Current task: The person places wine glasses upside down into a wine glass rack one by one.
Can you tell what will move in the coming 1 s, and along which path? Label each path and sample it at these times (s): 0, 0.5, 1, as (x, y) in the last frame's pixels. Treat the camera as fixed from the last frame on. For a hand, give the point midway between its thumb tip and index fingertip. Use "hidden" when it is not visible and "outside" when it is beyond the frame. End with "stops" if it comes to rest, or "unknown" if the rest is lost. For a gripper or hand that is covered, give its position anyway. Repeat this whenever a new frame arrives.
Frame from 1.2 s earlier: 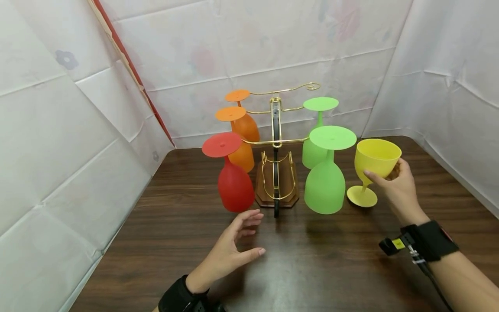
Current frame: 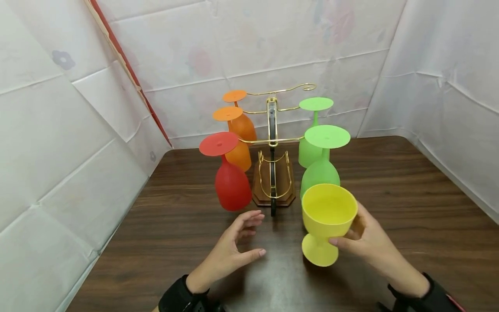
yellow plastic wine glass: (327, 221) (294, 220) hidden
right hand: (325, 217) (291, 217) unknown

